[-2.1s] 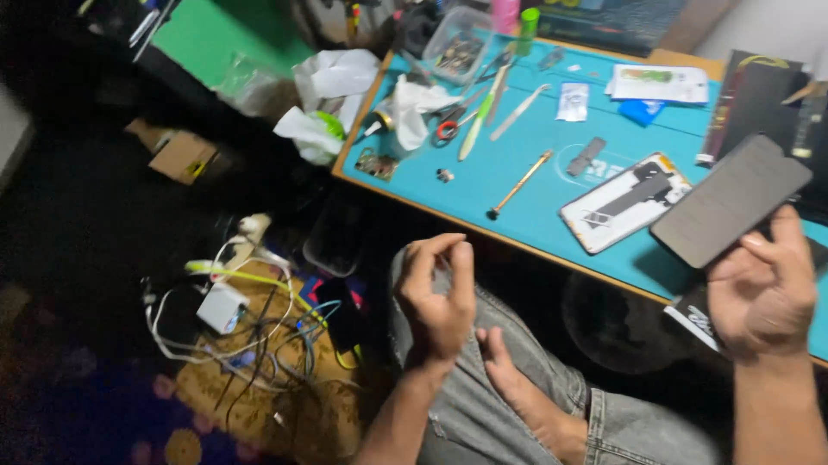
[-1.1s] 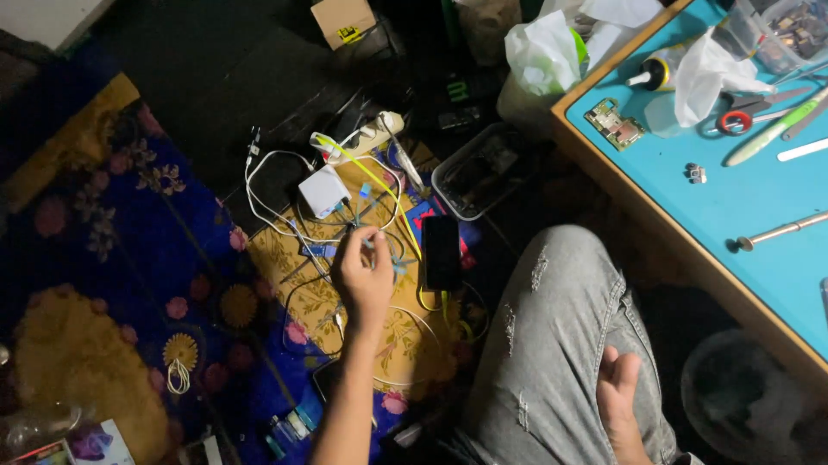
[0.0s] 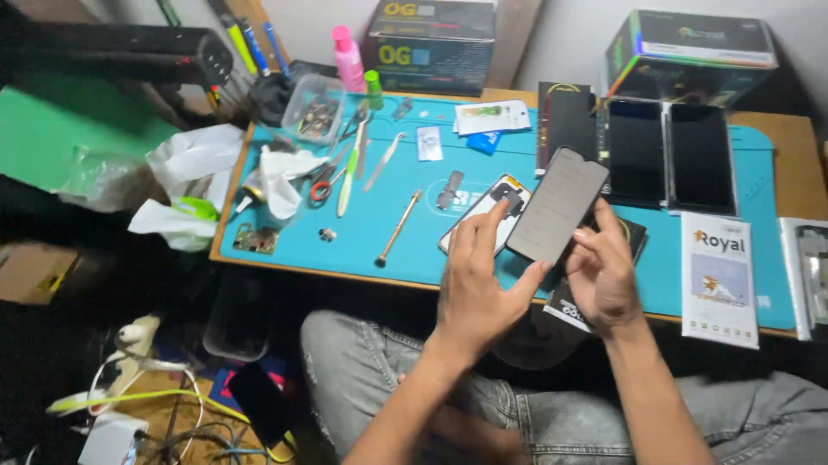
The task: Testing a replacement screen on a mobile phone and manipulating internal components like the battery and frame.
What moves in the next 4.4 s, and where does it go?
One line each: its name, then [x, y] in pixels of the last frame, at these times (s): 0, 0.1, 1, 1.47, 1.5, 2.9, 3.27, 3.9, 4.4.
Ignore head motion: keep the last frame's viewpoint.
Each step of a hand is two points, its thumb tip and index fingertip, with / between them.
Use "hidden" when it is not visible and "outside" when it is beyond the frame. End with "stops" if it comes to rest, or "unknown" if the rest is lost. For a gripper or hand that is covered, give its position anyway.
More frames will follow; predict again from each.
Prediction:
smartphone with open back: [556, 209] [565, 212] [541, 220] stops
left hand: [546, 265]/[507, 202] [571, 261]/[523, 189] [538, 272]/[517, 201] [535, 273]/[521, 208] [534, 273]/[521, 210] [530, 273]/[520, 216] [532, 275]/[520, 216] [548, 279]/[521, 213] [547, 279]/[521, 213]
right hand: [579, 236]/[586, 188] [586, 235]/[592, 191] [569, 241]/[567, 202] [568, 245]/[569, 203] [566, 244]/[568, 199] [559, 245]/[567, 197] [558, 250]/[567, 195] [565, 253]/[568, 202] [564, 253]/[567, 202]

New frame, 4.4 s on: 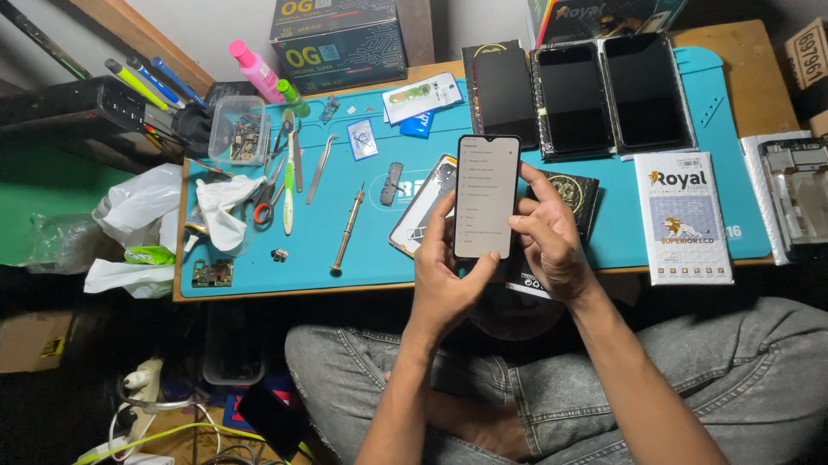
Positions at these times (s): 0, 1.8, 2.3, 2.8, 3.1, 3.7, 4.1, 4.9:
smartphone with open back: [486, 199] [488, 192] [493, 199] [498, 203] [515, 208] [506, 223] [501, 197] [528, 191]
left hand: [498, 258]/[460, 190] [467, 236]/[467, 185] [481, 245]/[471, 187] [491, 244]/[475, 190] [508, 258]/[495, 200] [560, 269]/[497, 200] [553, 234]/[498, 175] [587, 231]/[521, 168]
right hand: [516, 223]/[513, 165] [646, 257]/[632, 199] unknown

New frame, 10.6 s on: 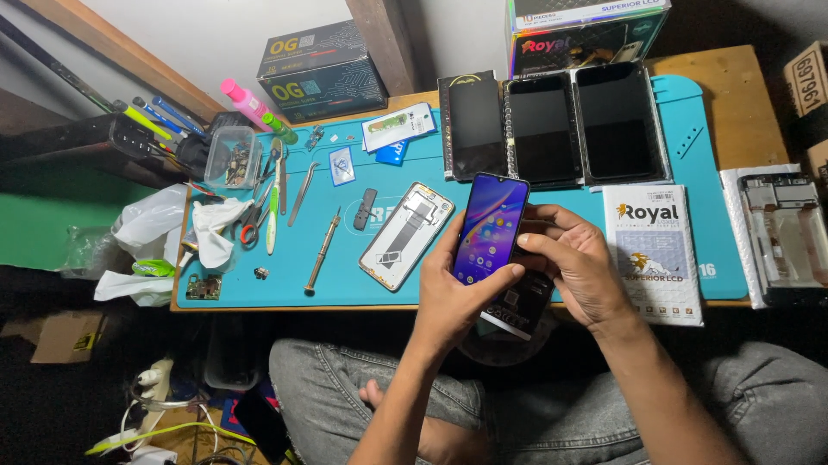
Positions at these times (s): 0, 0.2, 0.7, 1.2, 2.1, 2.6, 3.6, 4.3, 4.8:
smartphone with open back: [489, 231] [489, 230] [489, 231] [488, 231] [489, 233] [485, 238] [499, 247] [521, 233] [513, 230]
left hand: [532, 274]/[483, 209] [533, 274]/[484, 209] [532, 274]/[482, 209] [531, 273]/[482, 210] [459, 250]/[462, 215] [470, 240]/[471, 219] [515, 268]/[494, 222] [480, 314]/[464, 278] [462, 309]/[455, 284]
right hand: [516, 238]/[519, 213] [517, 237]/[521, 214] [516, 238]/[520, 213] [519, 234]/[518, 212] [516, 227]/[513, 205] [515, 230]/[511, 207] [512, 225]/[489, 204] [556, 208]/[506, 197] [549, 208]/[498, 195]

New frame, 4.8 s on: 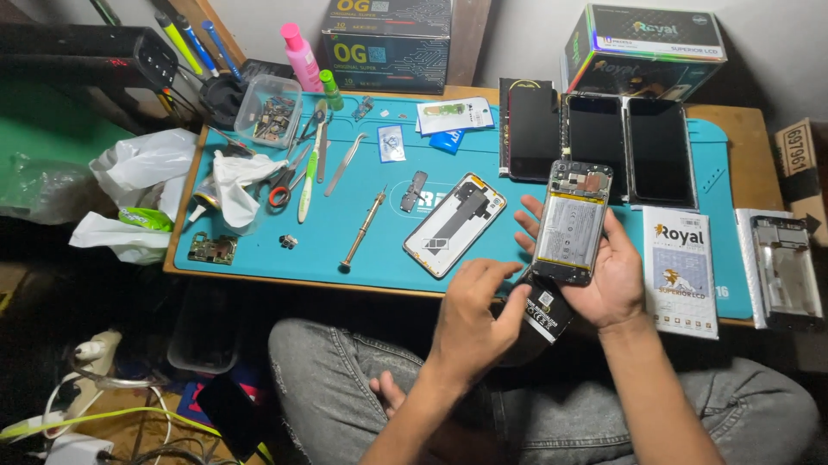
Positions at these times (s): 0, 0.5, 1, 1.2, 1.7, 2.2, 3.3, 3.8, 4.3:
gold precision screwdriver: [364, 230] [364, 230] [364, 230] [364, 230] [423, 222] [513, 236] [514, 226] [517, 226] [522, 226]
left hand: [524, 289]/[521, 264] [438, 266]/[458, 243] [514, 390]/[557, 373] [393, 249]/[375, 220] [409, 233]/[431, 222] [521, 231]/[524, 235] [527, 234]/[524, 224] [530, 233]/[523, 229] [532, 229]/[525, 233]
right hand: [614, 206]/[562, 187] [601, 205]/[545, 187] [611, 205]/[554, 194] [609, 206]/[552, 199] [608, 205]/[549, 198] [613, 205]/[553, 199] [607, 214]/[550, 211] [602, 215]/[552, 202] [604, 211]/[552, 204]

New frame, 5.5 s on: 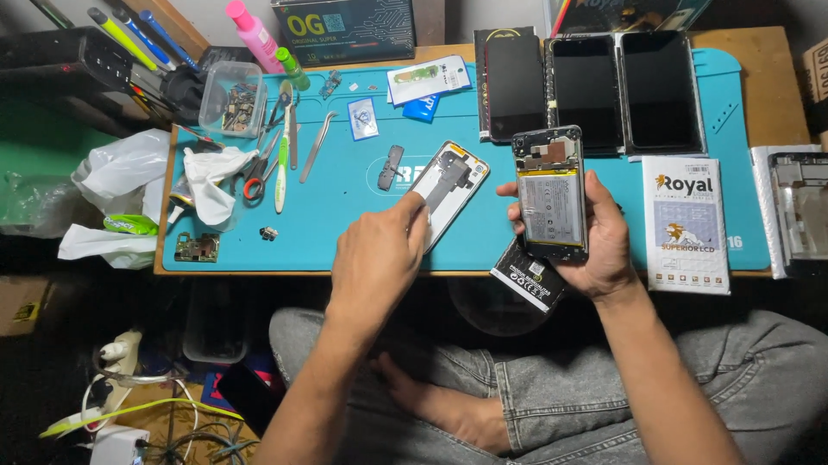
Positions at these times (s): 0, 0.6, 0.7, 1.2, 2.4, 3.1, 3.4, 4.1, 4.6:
gold precision screwdriver: hidden [480, 200] [481, 199] [480, 196] [472, 205] [457, 204] [409, 205] [327, 206] [315, 214]
left hand: [416, 212]/[417, 215] [487, 203]/[489, 199] [485, 202]/[490, 196] [481, 201]/[490, 190] [485, 207]/[478, 200] [461, 217]/[462, 174] [415, 214]/[417, 220] [336, 210]/[337, 182] [520, 187]/[525, 171]
right hand: [598, 166]/[532, 166] [598, 169]/[533, 168] [597, 170]/[532, 170] [590, 173]/[524, 176] [583, 179]/[518, 180] [593, 169]/[526, 166] [591, 170]/[526, 169] [591, 166]/[520, 173] [589, 172]/[534, 173]

